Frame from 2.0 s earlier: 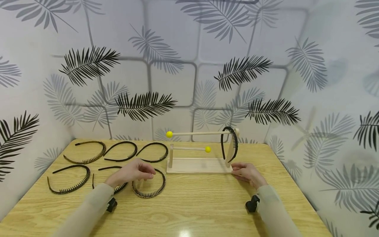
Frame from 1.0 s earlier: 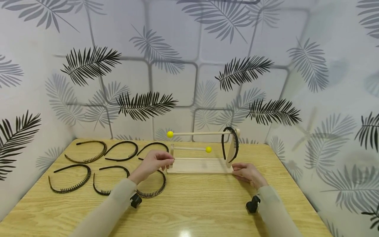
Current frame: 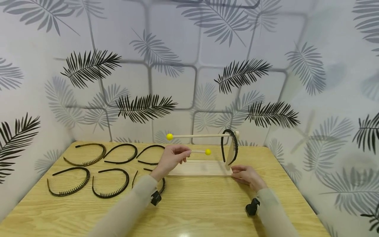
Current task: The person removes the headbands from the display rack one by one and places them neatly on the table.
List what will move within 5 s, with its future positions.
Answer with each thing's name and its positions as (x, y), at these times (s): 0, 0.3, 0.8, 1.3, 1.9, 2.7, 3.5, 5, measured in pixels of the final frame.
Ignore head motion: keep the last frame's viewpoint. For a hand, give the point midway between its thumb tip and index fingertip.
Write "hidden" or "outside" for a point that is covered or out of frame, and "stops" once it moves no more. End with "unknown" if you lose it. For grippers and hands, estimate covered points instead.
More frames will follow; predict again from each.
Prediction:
black toothed headband: (230, 146) (230, 146) (230, 146) (230, 146) (230, 146) (231, 145) (226, 143) (203, 145)
left hand: (192, 149) (197, 147) (203, 145) (211, 144) (221, 141) (233, 137) (229, 141) (204, 144)

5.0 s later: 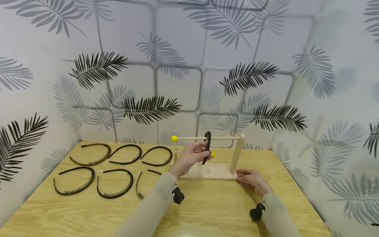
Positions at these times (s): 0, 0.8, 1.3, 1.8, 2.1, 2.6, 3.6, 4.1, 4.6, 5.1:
black toothed headband: (207, 147) (194, 146) (187, 147) (184, 148) (179, 147) (174, 146) (171, 155) (178, 165) (187, 180) (193, 189)
left hand: (209, 146) (196, 145) (190, 145) (186, 144) (183, 143) (179, 143) (183, 156) (189, 170) (197, 187) (201, 197)

